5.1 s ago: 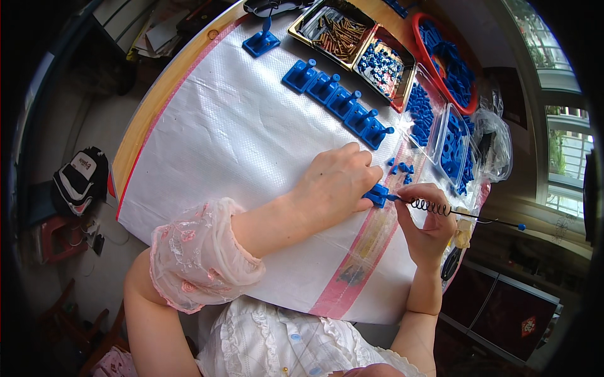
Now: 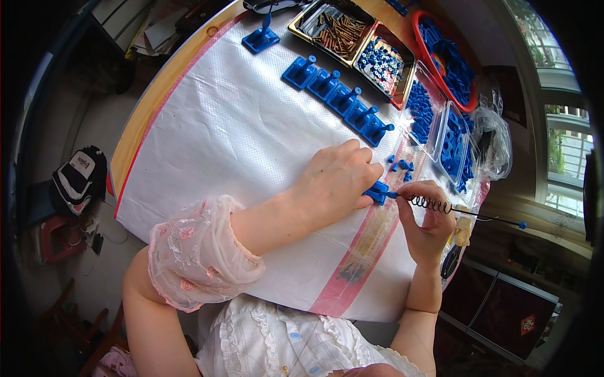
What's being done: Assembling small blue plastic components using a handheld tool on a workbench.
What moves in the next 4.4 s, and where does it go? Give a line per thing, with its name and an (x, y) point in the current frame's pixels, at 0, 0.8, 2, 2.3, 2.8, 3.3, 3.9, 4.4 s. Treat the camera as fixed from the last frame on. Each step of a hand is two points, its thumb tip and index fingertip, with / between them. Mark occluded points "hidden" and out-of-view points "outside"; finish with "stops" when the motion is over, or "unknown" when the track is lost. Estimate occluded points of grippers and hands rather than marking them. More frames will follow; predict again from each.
coiled black antenna with blue plastic base: (394, 195) (394, 193) (385, 176) (401, 174) (442, 189) (459, 191) (454, 212) (449, 215)
left hand: (368, 199)/(367, 180) (365, 196)/(366, 178) (362, 188)/(373, 163) (391, 191)/(390, 158) (430, 202)/(431, 185) (445, 205)/(445, 189) (436, 222)/(434, 202) (433, 225)/(430, 203)
right hand: (398, 199)/(405, 188) (395, 213)/(408, 186) (373, 197)/(384, 176) (386, 202)/(397, 181) (421, 217)/(432, 203) (433, 221)/(444, 202) (461, 220)/(469, 206) (454, 220)/(461, 209)

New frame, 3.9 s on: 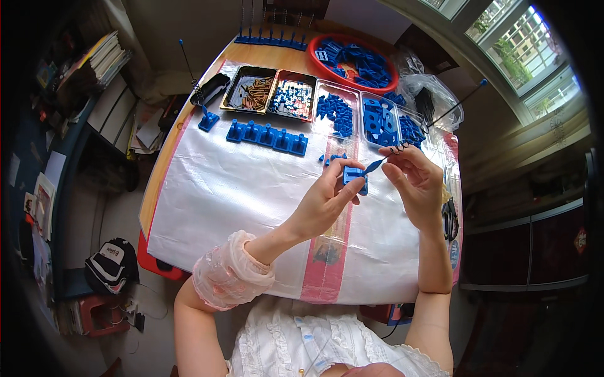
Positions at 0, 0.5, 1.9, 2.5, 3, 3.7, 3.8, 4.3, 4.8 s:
coiled black antenna with blue plastic base: (375, 165) (376, 170) (374, 173) (373, 173) (373, 175) stops
left hand: (359, 179)/(362, 169) (363, 184)/(361, 172) (363, 183)/(361, 173) (363, 183)/(362, 172) (362, 182)/(363, 169) (358, 178)/(364, 179) (359, 178)/(364, 181) (358, 176)/(363, 194) (358, 177)/(363, 194)
right hand: (381, 167)/(382, 153) (382, 172)/(382, 160) (380, 174)/(378, 164) (379, 173)/(377, 165) (378, 174)/(379, 168) (378, 173)/(383, 171) stops

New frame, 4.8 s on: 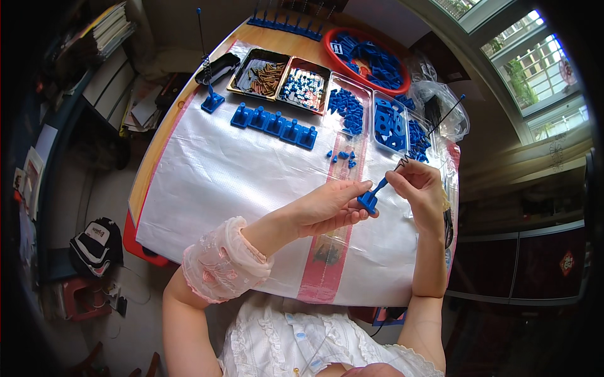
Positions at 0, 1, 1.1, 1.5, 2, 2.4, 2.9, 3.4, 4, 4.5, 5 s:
coiled black antenna with blue plastic base: (383, 183) (380, 175) (379, 175) (380, 175) (379, 174) (379, 171) (379, 172) (379, 171) (376, 172) stops
left hand: (368, 178)/(370, 197) (371, 184)/(366, 169) (370, 186)/(363, 167) (370, 195)/(361, 171) (369, 194)/(359, 168) (367, 192)/(356, 166) (366, 189)/(357, 164) (366, 194)/(358, 166) (364, 193)/(359, 170) (360, 188)/(358, 174) (356, 182)/(357, 170)
right hand: (386, 175)/(391, 178) (385, 178)/(384, 168) (385, 179)/(383, 168) (384, 178)/(382, 167) (384, 177)/(381, 166) (384, 176)/(381, 165) (385, 176)/(385, 165) (384, 174)/(383, 166) (382, 170)/(379, 165) stops

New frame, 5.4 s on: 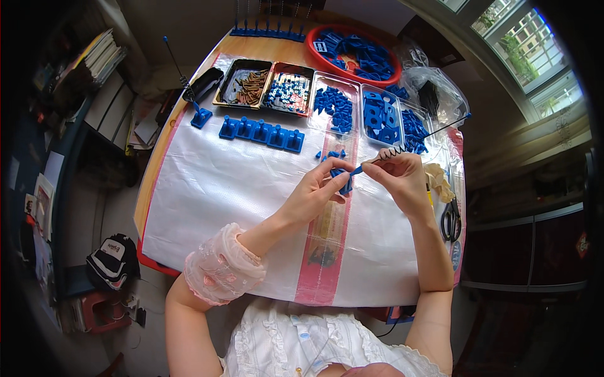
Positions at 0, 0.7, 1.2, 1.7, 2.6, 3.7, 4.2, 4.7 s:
coiled black antenna with blue plastic base: (359, 170) (355, 175) (353, 176) (354, 177) (352, 173) (352, 176) (349, 176) (350, 184)
left hand: (348, 176)/(354, 169) (353, 182)/(350, 184) (351, 182)/(346, 185) (351, 183)/(346, 184) (344, 178)/(342, 170) (344, 181)/(342, 172) (346, 183)/(339, 184) (346, 184)/(344, 195)
right hand: (365, 168)/(362, 164) (359, 174)/(358, 169) (358, 175)/(358, 172) (358, 176)/(360, 173) (356, 176)/(357, 172) (356, 180)/(358, 177) (354, 176)/(355, 175) (353, 179)/(358, 183)

